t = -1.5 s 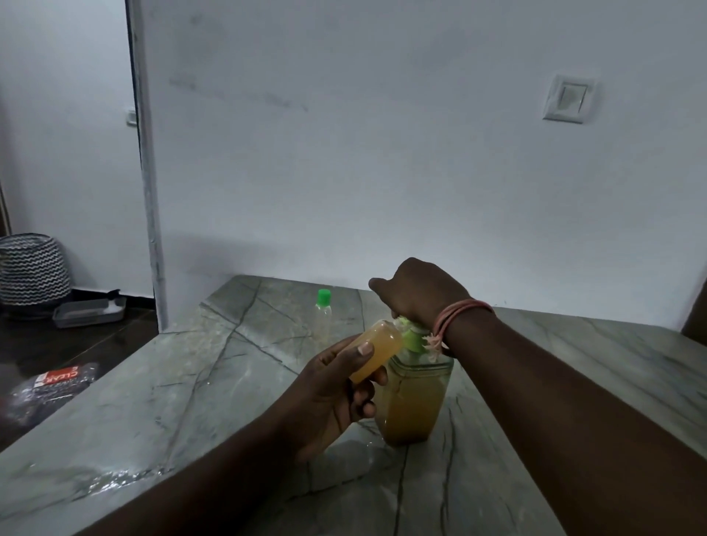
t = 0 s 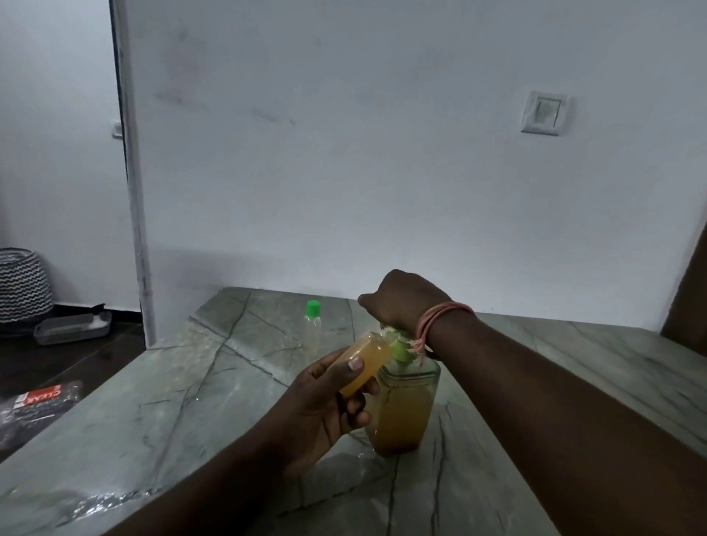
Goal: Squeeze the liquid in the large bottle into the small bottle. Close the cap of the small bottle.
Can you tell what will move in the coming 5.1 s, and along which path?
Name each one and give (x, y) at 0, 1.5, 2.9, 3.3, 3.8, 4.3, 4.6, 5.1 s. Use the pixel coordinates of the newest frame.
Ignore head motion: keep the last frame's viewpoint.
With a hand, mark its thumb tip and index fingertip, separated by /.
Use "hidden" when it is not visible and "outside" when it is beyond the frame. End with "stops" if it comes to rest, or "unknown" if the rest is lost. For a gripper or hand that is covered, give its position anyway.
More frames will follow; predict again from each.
small bottle of orange liquid: (363, 364) (350, 360) (283, 324) (288, 326) (301, 331) (304, 334) stops
white bottle cap: hidden hidden hidden (296, 281) (310, 292) (312, 296) (313, 299) (314, 305)
left hand: (365, 368)/(380, 353) (356, 371)/(370, 346) (290, 330)/(292, 312) (292, 329)/(296, 313) (301, 329)/(308, 316) (302, 332)/(312, 315) stops
right hand: (366, 297)/(381, 312) (407, 244)/(393, 273) (296, 260)/(292, 260) (306, 274)/(285, 267) (314, 283)/(292, 285) (317, 305)/(295, 294) (286, 307)/(328, 306) (284, 278)/(329, 296)

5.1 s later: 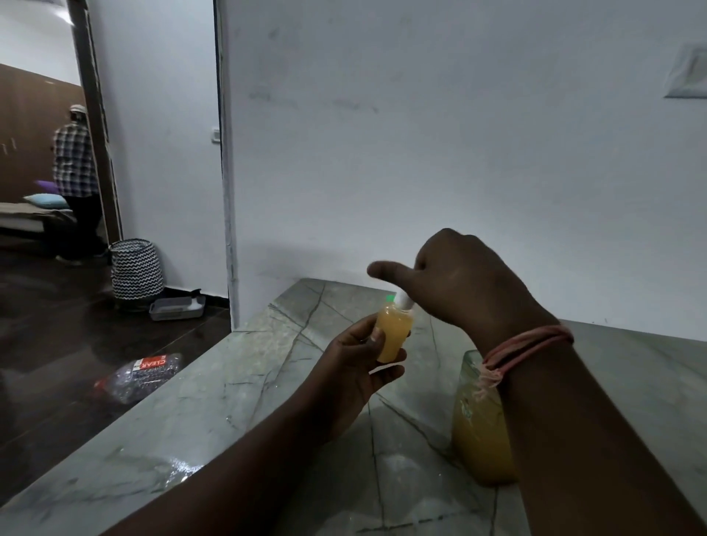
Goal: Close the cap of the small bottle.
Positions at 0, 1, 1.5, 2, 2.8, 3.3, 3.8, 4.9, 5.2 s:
small bottle of orange liquid: (392, 333) (391, 335) (417, 330) (405, 342) (421, 339) stops
white bottle cap: (403, 300) hidden hidden hidden hidden hidden hidden (423, 313) (423, 313)
small clear plastic bottle: (389, 332) (389, 332) (389, 332) (389, 332) (373, 336) (363, 334) (368, 333) (333, 320) (333, 319)
green bottle cap: (390, 298) (390, 298) (390, 298) (390, 298) (376, 316) (372, 304) (378, 305) (382, 339) (383, 347)
left hand: (387, 330)/(398, 314) (385, 327)/(392, 318) (354, 337)/(363, 319) (356, 346)/(360, 319) (404, 340)/(383, 340) (392, 342)/(384, 344) (395, 345)/(385, 344) (359, 325)/(344, 332) (357, 324)/(344, 331)
right hand: (372, 267)/(420, 291) (415, 299)/(413, 305) (414, 284)/(409, 289) (387, 311)/(398, 307) (362, 294)/(394, 307) (370, 306)/(362, 304) (388, 305)/(361, 303) (378, 340)/(378, 344) (383, 354)/(384, 339)

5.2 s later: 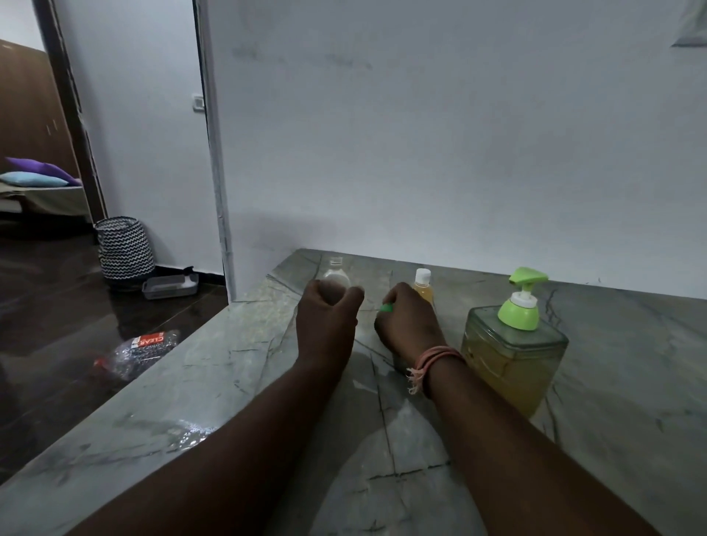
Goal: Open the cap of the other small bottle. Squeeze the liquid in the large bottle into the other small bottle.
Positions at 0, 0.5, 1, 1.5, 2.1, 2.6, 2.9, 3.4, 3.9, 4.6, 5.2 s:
small clear plastic bottle: (334, 285) (345, 286) (401, 286) (463, 325) (471, 316) (468, 313) (461, 319) (460, 316) (473, 334) stops
green bottle cap: (386, 309) (379, 323) hidden hidden hidden hidden (390, 324) stops
left hand: (359, 288)/(346, 295) (369, 291)/(355, 297) (405, 301)/(404, 292) (461, 334)/(469, 322) (482, 327)/(487, 308) (467, 309)/(477, 302) (437, 295)/(481, 313) (455, 309)/(475, 315) (473, 321)/(499, 333) (464, 314)/(486, 329) (465, 318)/(492, 332)
right hand: (385, 317)/(386, 302) (380, 319)/(385, 300) (423, 201)/(436, 225) (482, 238)/(487, 279) (481, 256)/(478, 278) (479, 255)/(477, 278) (486, 252)/(491, 273) (477, 253)/(480, 279) (495, 247)/(483, 267) (474, 255)/(473, 277) (478, 257)/(476, 282)

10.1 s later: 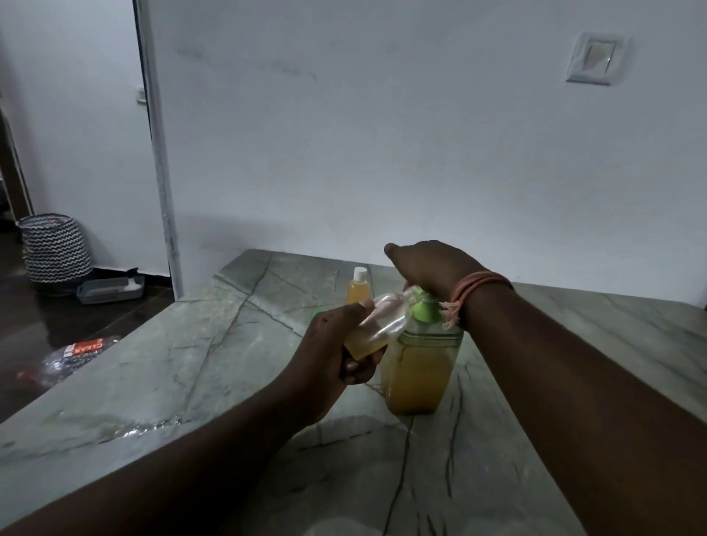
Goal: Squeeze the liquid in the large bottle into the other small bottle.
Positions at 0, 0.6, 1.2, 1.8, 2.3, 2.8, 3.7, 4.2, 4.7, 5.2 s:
left hand: (370, 307)/(391, 327) (373, 307)/(395, 326) (375, 305)/(397, 322) (378, 305)/(402, 317) stops
right hand: (391, 248)/(399, 276) (395, 258)/(401, 275) (396, 244)/(408, 263) (398, 256)/(410, 268) (395, 259)/(411, 274) (398, 256)/(410, 266) (398, 259)/(407, 270) (403, 259)/(409, 265) (402, 255)/(410, 265) (396, 253)/(410, 264)

